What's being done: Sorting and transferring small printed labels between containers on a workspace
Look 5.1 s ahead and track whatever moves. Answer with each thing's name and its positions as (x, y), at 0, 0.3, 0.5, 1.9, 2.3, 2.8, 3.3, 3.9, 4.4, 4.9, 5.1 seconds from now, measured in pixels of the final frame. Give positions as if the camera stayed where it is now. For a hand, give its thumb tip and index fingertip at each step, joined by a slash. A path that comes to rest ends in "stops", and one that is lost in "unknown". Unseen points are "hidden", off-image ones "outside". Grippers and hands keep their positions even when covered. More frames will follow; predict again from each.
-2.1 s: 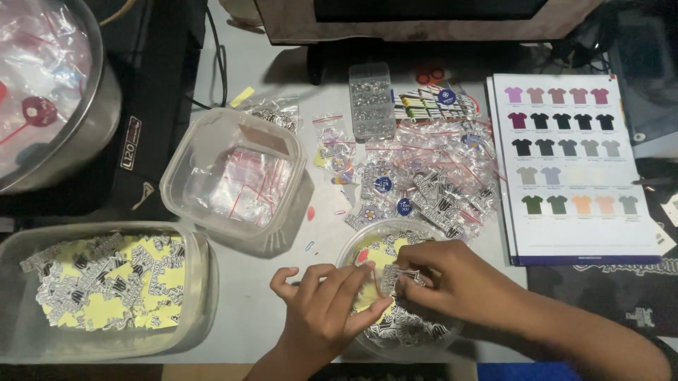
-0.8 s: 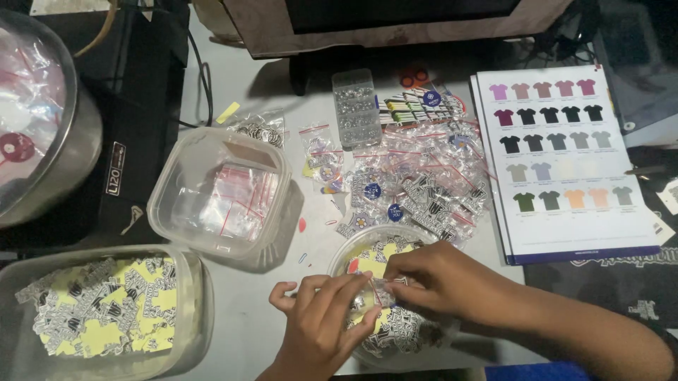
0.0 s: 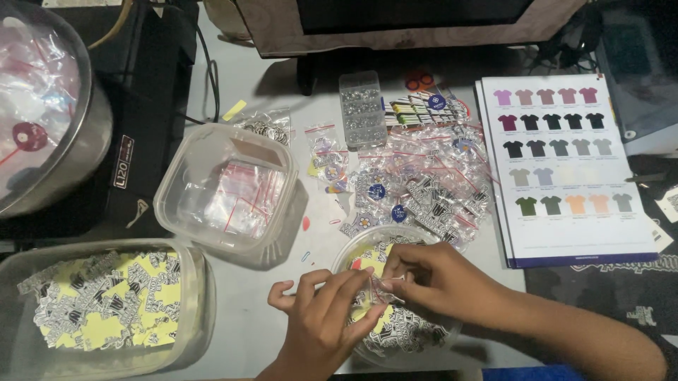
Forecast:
small clear zip bag with red seal: (368, 293) (369, 293) (373, 295) (370, 301) (374, 298) (374, 307) (372, 315) (358, 308) (359, 314) (355, 309) (358, 307)
black and white printed label: (373, 291) (372, 292) (376, 295) (370, 303) (374, 300) (373, 309) (371, 316) (356, 309) (355, 317) (345, 309) (346, 308)
left hand: (383, 300)/(367, 276) (382, 301)/(368, 281) (382, 304)/(372, 281) (383, 304)/(373, 282) (388, 308)/(369, 274) (389, 319)/(377, 285) (390, 326)/(376, 292) (373, 317)/(355, 287) (383, 331)/(362, 293) (354, 315)/(352, 293) (348, 312)/(346, 297)
right hand: (383, 285)/(391, 287) (384, 285)/(383, 284) (385, 287)/(385, 289) (377, 291)/(376, 294) (383, 288)/(369, 284) (379, 301)/(370, 290) (375, 306)/(385, 302) (362, 298)/(372, 292) (373, 302)/(374, 300) (374, 309)/(385, 303) (379, 306)/(382, 304)

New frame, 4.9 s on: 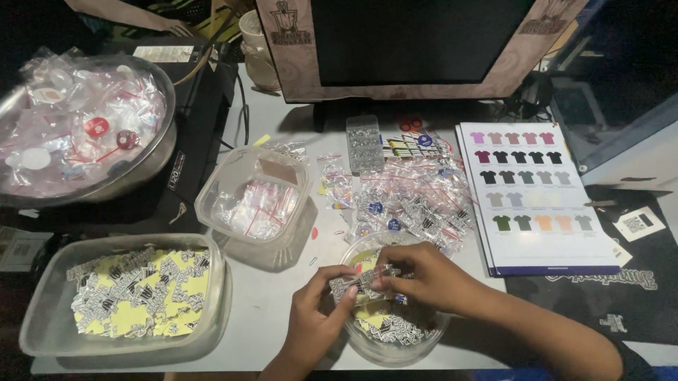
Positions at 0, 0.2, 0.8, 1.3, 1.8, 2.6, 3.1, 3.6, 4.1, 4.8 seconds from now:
small clear zip bag with red seal: (356, 286) (359, 284) (356, 287) (371, 272) (387, 239) (384, 230) (386, 235) (381, 222) (383, 222) (423, 210)
black and white printed label: (347, 286) (348, 285) (345, 288) (361, 273) (376, 240) (379, 230) (378, 235) (371, 223) (373, 221) (422, 207)
left hand: (355, 290)/(354, 272) (351, 286)/(349, 273) (351, 284)/(347, 277) (368, 280)/(364, 258) (379, 242)/(378, 225) (376, 233)/(373, 216) (380, 245)/(381, 224) (370, 230)/(364, 215) (375, 229)/(368, 217) (289, 240)/(294, 223)
right hand: (372, 287)/(381, 283) (376, 285)/(378, 285) (373, 288)/(368, 279) (378, 271)/(396, 264) (395, 246)/(392, 237) (398, 227)/(398, 232) (396, 244)/(403, 241) (407, 211)/(393, 211) (404, 226)/(404, 213) (436, 190)/(436, 167)

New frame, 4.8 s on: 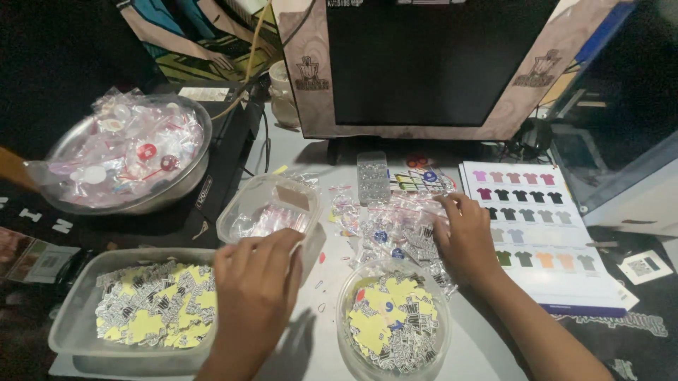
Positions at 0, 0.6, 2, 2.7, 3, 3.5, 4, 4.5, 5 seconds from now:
left hand: (297, 251)/(303, 236) (256, 221)/(260, 218) (378, 223)/(378, 222) (394, 255)/(395, 216) (396, 252)/(393, 214) (398, 253)/(397, 218) (395, 248)/(394, 213) (397, 255)/(396, 215) (380, 222)/(375, 225)
right hand: (436, 221)/(436, 199) (430, 242)/(431, 230) (401, 238)/(406, 225) (402, 238)/(402, 235) (402, 236)/(403, 233) (401, 238)/(401, 235) (399, 239)/(401, 236) (400, 239)/(403, 237) (409, 223)/(406, 225)

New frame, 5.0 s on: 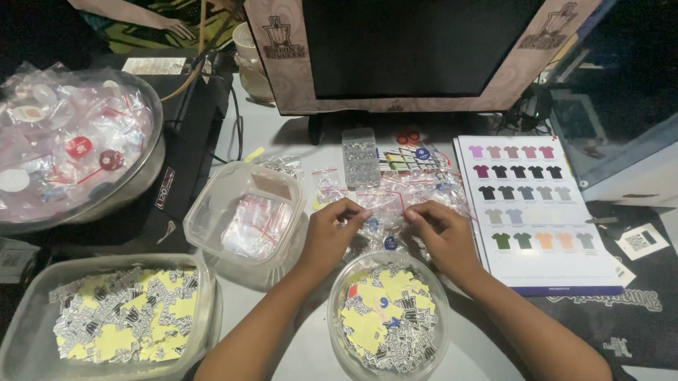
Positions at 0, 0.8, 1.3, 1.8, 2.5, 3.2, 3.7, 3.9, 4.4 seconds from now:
small clear zip bag with red seal: (385, 215) (372, 228) (359, 213) (358, 215) (364, 214) stops
small round blue sticker: (383, 303) (383, 303) (383, 303) (392, 262) (404, 207) (386, 219) (370, 223) stops
small pale orange sticker: (392, 312) (392, 312) (392, 312) hidden hidden hidden hidden (386, 212) hidden
left hand: (371, 214)/(366, 217) (380, 237)/(382, 205) (373, 227)/(365, 198) (374, 223)/(367, 197) (377, 228)/(372, 197) stops
right hand: (405, 215)/(401, 217) (392, 234)/(385, 230) (398, 235)/(400, 216) (381, 303)/(381, 304) (404, 206)/(407, 197) (387, 218)/(392, 209) (392, 213)/(396, 209) (394, 227)/(391, 213) (392, 244)/(388, 235)

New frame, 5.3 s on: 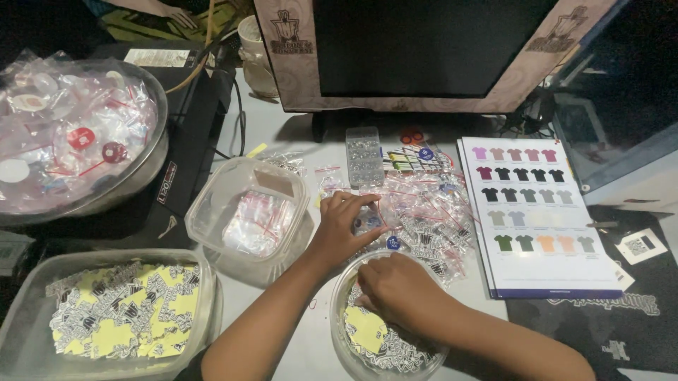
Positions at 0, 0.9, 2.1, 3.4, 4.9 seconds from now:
right hand: (363, 302)/(369, 283) (362, 282)/(372, 288) (403, 227)/(398, 216) (396, 217)/(395, 215) (360, 288)/(365, 288)

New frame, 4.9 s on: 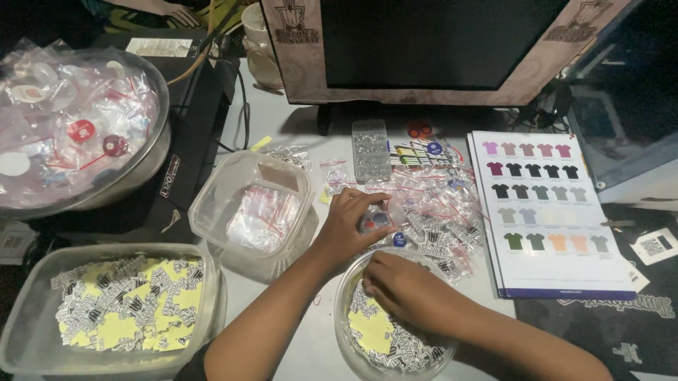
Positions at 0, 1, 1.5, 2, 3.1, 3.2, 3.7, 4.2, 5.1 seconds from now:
right hand: (366, 287)/(371, 287) (409, 217)/(410, 203) (391, 327)/(402, 311) (388, 320)/(392, 312) (379, 304)/(378, 302) (381, 303)/(377, 300) (383, 283)/(382, 290) (384, 281)/(386, 288) (384, 292)/(375, 267)

